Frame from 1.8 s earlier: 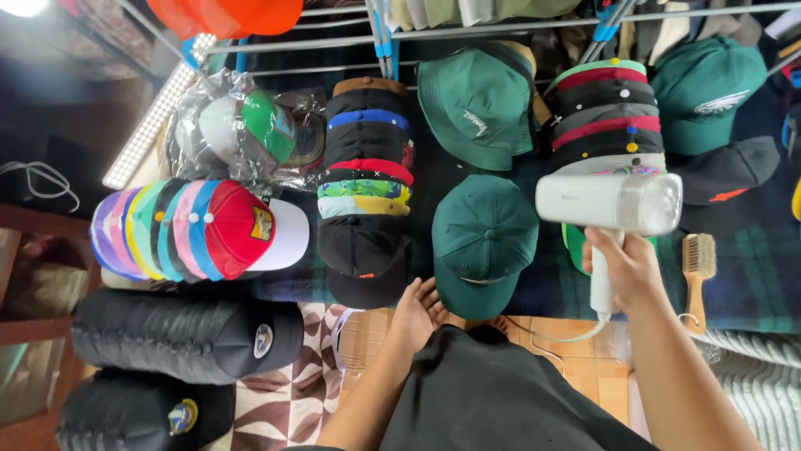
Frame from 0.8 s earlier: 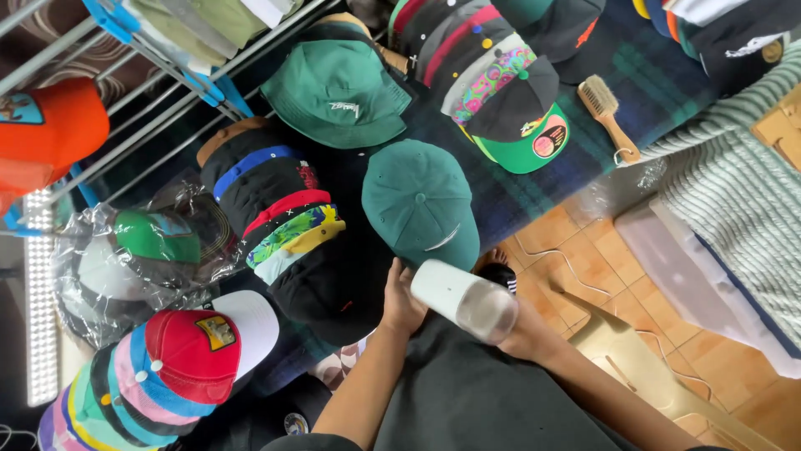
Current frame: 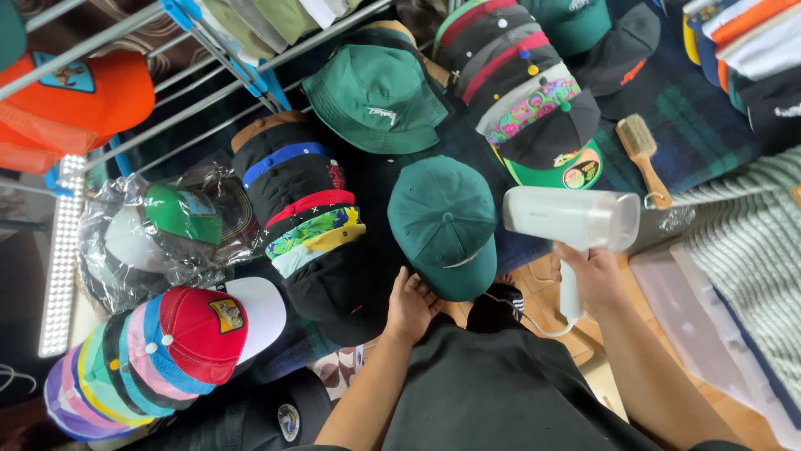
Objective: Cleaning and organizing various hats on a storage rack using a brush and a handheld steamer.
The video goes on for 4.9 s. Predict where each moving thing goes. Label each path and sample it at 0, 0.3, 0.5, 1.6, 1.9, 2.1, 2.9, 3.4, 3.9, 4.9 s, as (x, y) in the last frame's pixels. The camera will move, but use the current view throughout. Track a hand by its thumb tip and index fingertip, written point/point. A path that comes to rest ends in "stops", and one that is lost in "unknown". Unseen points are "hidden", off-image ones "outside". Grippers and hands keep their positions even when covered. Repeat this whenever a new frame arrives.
white handheld steamer: (571, 225) (550, 170) (497, 131) (430, 280) (476, 296) (514, 289) (551, 158) (508, 148) (511, 218) (523, 209)
left hand: (402, 264)/(425, 274) (402, 270)/(426, 273) (397, 276)/(420, 269) (386, 278)/(406, 270) (390, 263)/(412, 259) (391, 262)/(414, 258) (401, 267)/(424, 263) (406, 285)/(426, 276) (410, 259)/(419, 256) (423, 182)/(411, 164)
right hand: (551, 247)/(555, 257) (538, 193)/(543, 214) (497, 164)/(508, 176) (456, 288)/(454, 270) (505, 319)/(503, 297) (534, 315)/(527, 278) (541, 186)/(550, 212) (508, 176)/(517, 184) (543, 222)/(525, 207) (437, 184)/(429, 161)

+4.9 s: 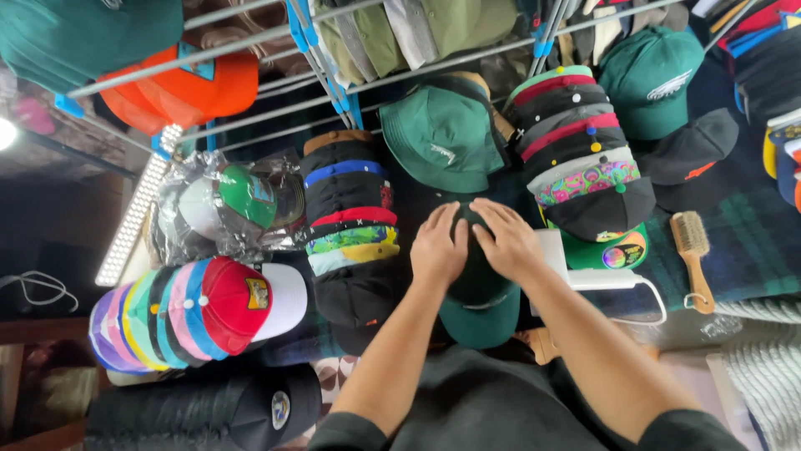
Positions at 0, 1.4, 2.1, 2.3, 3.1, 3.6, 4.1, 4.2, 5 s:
wooden brush: (692, 253) (692, 253) (692, 253) (692, 253) (705, 248) (495, 280) (451, 307) (436, 306) (531, 312)
left hand: (464, 221)/(457, 203) (474, 332)/(436, 311) (430, 295)/(447, 302) (432, 300)/(443, 310) (433, 306)/(448, 298) (425, 297)/(443, 303) (413, 305)/(437, 313) stops
right hand: (476, 227)/(474, 203) (520, 354)/(514, 353) (531, 307)/(523, 301) (655, 292)/(655, 281) (698, 278)/(696, 269) (534, 295)/(529, 268) (487, 306)/(473, 291) (465, 306)/(456, 300) (540, 339)/(543, 323)

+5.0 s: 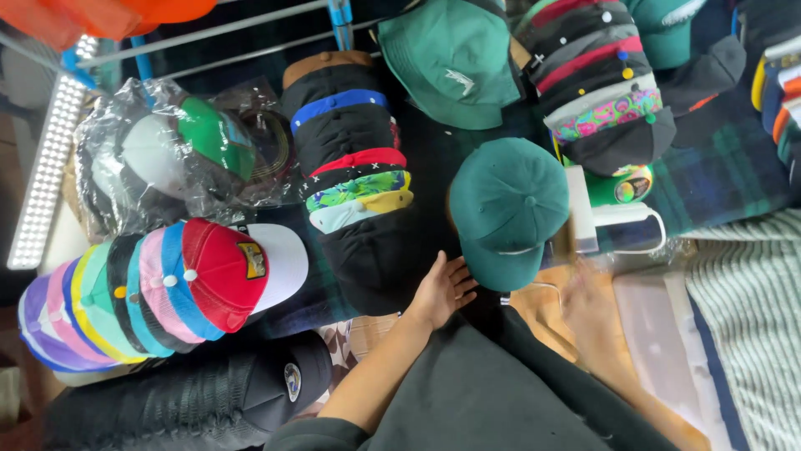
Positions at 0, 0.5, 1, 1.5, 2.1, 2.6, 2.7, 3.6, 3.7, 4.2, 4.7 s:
wooden brush: (566, 251) (572, 214) (466, 249) (567, 305) (516, 263) (557, 213) (605, 187) (465, 151) (495, 131) (585, 224) (571, 235)
left hand: (442, 250)/(465, 257) (449, 248)/(469, 263) (437, 249)/(475, 263) (435, 248)/(470, 264) (426, 254)/(468, 269) (427, 250)/(467, 268) (428, 250)/(468, 269) (462, 260)/(472, 270) (461, 257)/(472, 269) (464, 254)/(467, 273) (469, 251)/(475, 253)
right hand: (580, 277)/(577, 261) (562, 242)/(568, 225) (489, 279)/(479, 272) (584, 333)/(579, 313) (554, 282)/(531, 270) (556, 260)/(555, 241) (585, 245)/(586, 227) (480, 154)/(482, 164) (503, 133)/(489, 135) (591, 259)/(584, 243) (560, 260)/(559, 244)

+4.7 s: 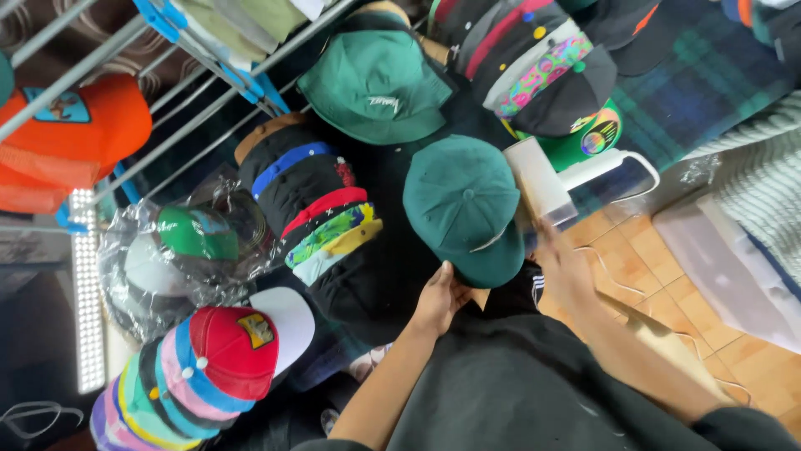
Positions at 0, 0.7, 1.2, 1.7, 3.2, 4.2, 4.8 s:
wooden brush: (529, 215) (534, 234) (665, 129) (663, 83) (663, 109) stops
green baseball cap with eagle logo: (464, 208) (464, 208) (464, 208) (464, 208) (479, 201) (498, 207) (552, 232)
left hand: (450, 257)/(461, 255) (451, 258)/(464, 259) (447, 265)/(446, 267) (452, 267)/(458, 267) (442, 237)/(406, 209) (439, 246)/(435, 249) (485, 267)/(487, 268)
right hand: (540, 238)/(537, 221) (551, 269)/(545, 245) (664, 165)/(650, 170) (644, 116)/(631, 110) (525, 171)/(509, 135) (550, 149)/(532, 143) (584, 150)/(567, 143)

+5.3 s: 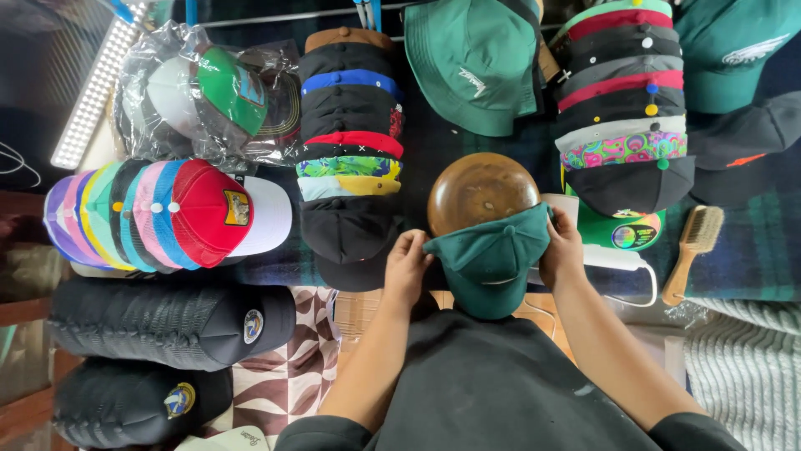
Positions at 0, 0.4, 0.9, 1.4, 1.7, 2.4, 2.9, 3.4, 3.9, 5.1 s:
green baseball cap with eagle logo: (489, 259) (485, 276) (482, 257) (484, 253) (484, 252) (486, 248) (484, 250) (485, 256) (533, 204) (502, 173)
left hand: (417, 234)/(423, 236) (428, 254)/(432, 251) (428, 231)/(425, 236) (462, 230)/(424, 229) (472, 222)/(419, 223) (445, 195)/(422, 203) (428, 190)/(434, 204) (434, 260)/(458, 258) (459, 209)/(474, 201) (453, 232)/(470, 209)
right hand: (543, 216)/(542, 210) (544, 234)/(541, 229) (543, 217)/(551, 218) (505, 232)/(545, 212) (505, 237)/(547, 202) (534, 198)/(538, 186) (548, 192)/(527, 213) (543, 253)/(510, 250) (594, 208)/(564, 196) unknown

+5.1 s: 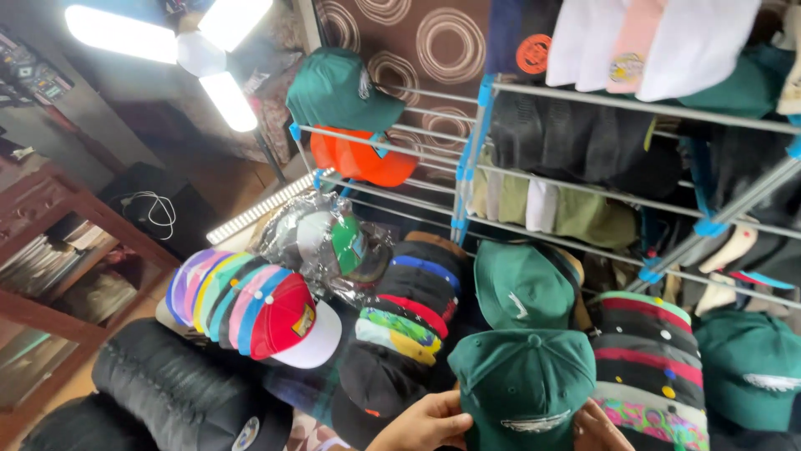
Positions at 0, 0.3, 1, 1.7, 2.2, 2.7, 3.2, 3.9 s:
green baseball cap with eagle logo: (523, 386) (428, 270) (374, 91) (365, 106) stops
green baseball cap with eagle logo: (751, 370) (751, 370) (751, 370) (751, 370) (751, 370) (751, 370) (759, 373) outside
left hand: (470, 419)/(490, 407) (398, 305)/(412, 292) (362, 116)/(354, 107) (341, 142)/(347, 137) (495, 335)/(506, 335) (718, 406)/(720, 408) (780, 359)/(757, 321) outside

